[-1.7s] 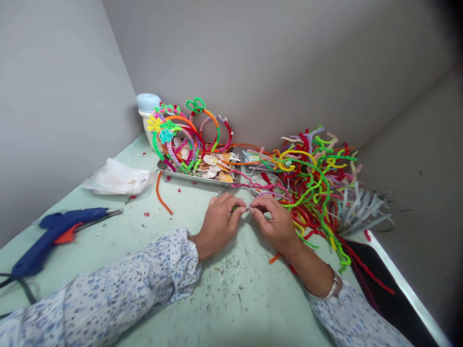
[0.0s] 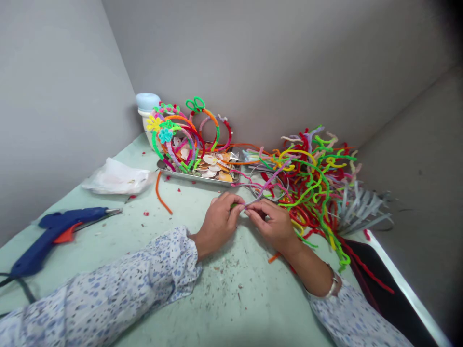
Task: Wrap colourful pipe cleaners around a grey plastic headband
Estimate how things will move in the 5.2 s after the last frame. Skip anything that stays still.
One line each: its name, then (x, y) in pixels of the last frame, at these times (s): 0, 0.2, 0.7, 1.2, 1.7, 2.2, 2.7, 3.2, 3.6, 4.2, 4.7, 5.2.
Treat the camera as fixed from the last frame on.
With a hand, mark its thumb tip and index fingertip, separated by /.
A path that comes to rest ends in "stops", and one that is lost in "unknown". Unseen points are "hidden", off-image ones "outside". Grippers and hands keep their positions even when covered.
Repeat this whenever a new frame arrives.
purple pipe cleaner: (265, 187) (265, 187) (265, 183) (264, 181) (261, 184) (258, 187) (256, 189) (249, 216) (250, 220) (281, 209) (281, 205) (272, 207)
grey headband partly wrapped in green: (241, 205) (241, 205) (240, 205) (240, 205) (242, 205) (245, 201) (246, 196) (246, 196) (246, 198) (244, 206) (243, 209) (246, 195)
left hand: (242, 205)/(245, 208) (242, 205)/(244, 207) (243, 207)/(245, 206) (243, 206)/(245, 209) (243, 206)/(245, 208) (242, 204)/(243, 205) (238, 201)/(241, 201) (239, 200)/(241, 200) (240, 202)/(243, 202) (243, 207)/(247, 209) (243, 208)/(248, 210) (236, 199)/(241, 199)
right hand: (249, 211)/(246, 210) (249, 212)/(245, 209) (248, 213)/(246, 212) (248, 212)/(245, 210) (248, 214)/(246, 212) (250, 214)/(246, 212) (252, 214)/(250, 219) (256, 216)/(250, 221) (258, 213)/(248, 206) (248, 216)/(246, 209) (251, 216)/(247, 214) (242, 229)/(238, 226)

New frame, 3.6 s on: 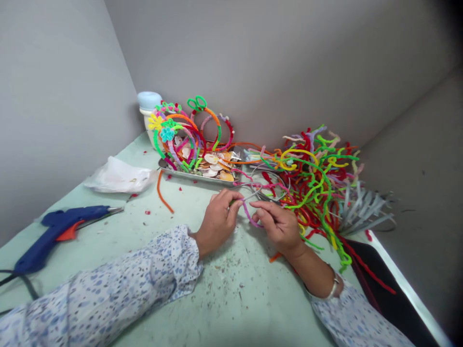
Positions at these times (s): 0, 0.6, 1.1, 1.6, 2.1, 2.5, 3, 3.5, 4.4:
purple pipe cleaner: (251, 220) (282, 208) (282, 204) (273, 206) (279, 188) (289, 197) (296, 206) (294, 213) (282, 211)
grey headband partly wrapped in green: (247, 198) (245, 205) (245, 208) (247, 194) (247, 193) (250, 201) (243, 203) (242, 205) (241, 206)
left hand: (241, 201)/(244, 201) (244, 206)/(248, 208) (244, 207)/(249, 209) (238, 198)/(242, 198) (239, 198)/(243, 198) (245, 205)/(249, 205) (245, 204)/(253, 204) (244, 205)/(249, 206) (244, 207)/(247, 206)
right hand: (259, 212)/(250, 205) (249, 216)/(247, 209) (253, 216)/(248, 214) (243, 229)/(239, 226) (251, 212)/(245, 201) (253, 212)/(247, 205) stops

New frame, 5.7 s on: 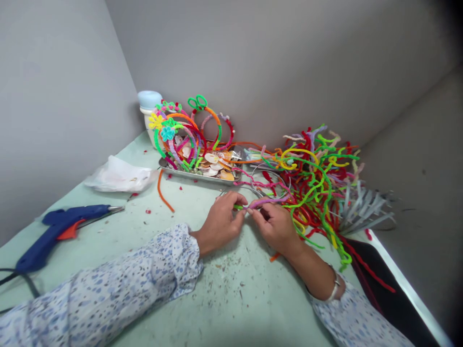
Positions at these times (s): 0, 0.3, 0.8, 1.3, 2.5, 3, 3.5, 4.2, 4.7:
left hand: (243, 211)/(247, 205) (244, 210)/(247, 205) (244, 211)/(247, 206) (245, 212)/(248, 207) (248, 213)/(247, 212) stops
right hand: (251, 210)/(250, 210) (251, 210)/(251, 210) (250, 207)/(251, 212) (251, 208)/(252, 213) (252, 208)/(253, 216) stops

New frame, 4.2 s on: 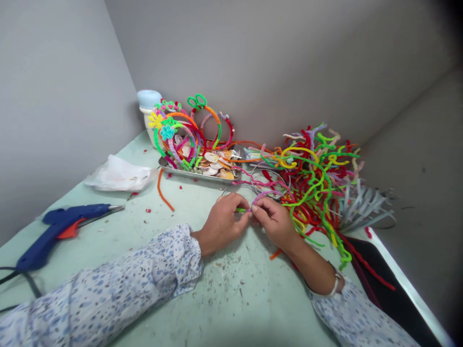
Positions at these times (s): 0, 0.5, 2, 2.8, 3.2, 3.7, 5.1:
purple pipe cleaner: (259, 197) (259, 197) (254, 189) (253, 189) (252, 190) (252, 189) (255, 195)
right hand: (253, 207)/(256, 216) (253, 208)/(256, 217) (255, 208)/(249, 203) (255, 206)/(248, 202) (254, 206)/(249, 203) (254, 207)/(249, 202) (253, 207)/(250, 208)

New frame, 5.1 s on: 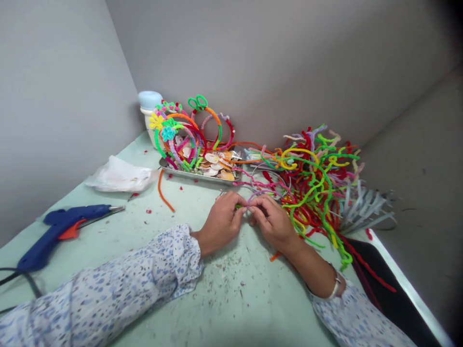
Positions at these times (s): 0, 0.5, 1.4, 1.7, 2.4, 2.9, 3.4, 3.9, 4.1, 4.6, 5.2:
purple pipe cleaner: (255, 196) (257, 196) (263, 193) (265, 192) (266, 189) (266, 190) (266, 191) (267, 190) (267, 190) (266, 188) (262, 189)
right hand: (253, 207)/(250, 209) (253, 206)/(250, 208) (253, 208)/(247, 207) (252, 208)/(249, 211) (252, 208)/(250, 212) (252, 208)/(251, 212) (252, 209)/(253, 215) (253, 209)/(253, 215) (253, 209)/(254, 216) (254, 205)/(253, 203) (262, 203)/(259, 203)

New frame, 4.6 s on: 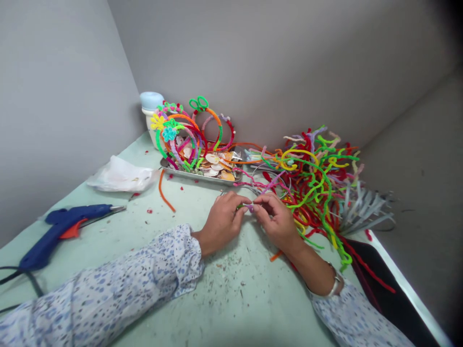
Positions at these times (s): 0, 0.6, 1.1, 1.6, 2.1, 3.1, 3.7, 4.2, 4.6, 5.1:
purple pipe cleaner: (266, 189) (262, 190) (265, 186) (267, 183) (264, 187) (260, 195) (263, 193) (270, 200) (274, 193) (285, 215)
grey headband partly wrapped in green: (243, 205) (243, 202) (243, 200) (243, 201) (247, 197) (246, 188) (243, 183) (242, 182) (245, 189) (241, 200)
left hand: (246, 208)/(252, 205) (245, 204)/(250, 204) (243, 201)/(248, 200) (246, 202)/(252, 200) (242, 199)/(248, 199) (236, 193)/(241, 192) (233, 190)/(237, 190) (231, 188)/(234, 191) (236, 194)/(240, 195) (243, 200)/(248, 203)
right hand: (255, 206)/(254, 204) (263, 203)/(259, 204) (251, 210)/(248, 204) (252, 210)/(250, 208) (250, 211)/(249, 206) (251, 213)/(249, 206) (251, 214)/(249, 205) (248, 224)/(241, 216) (253, 210)/(246, 208) (258, 206)/(255, 198)

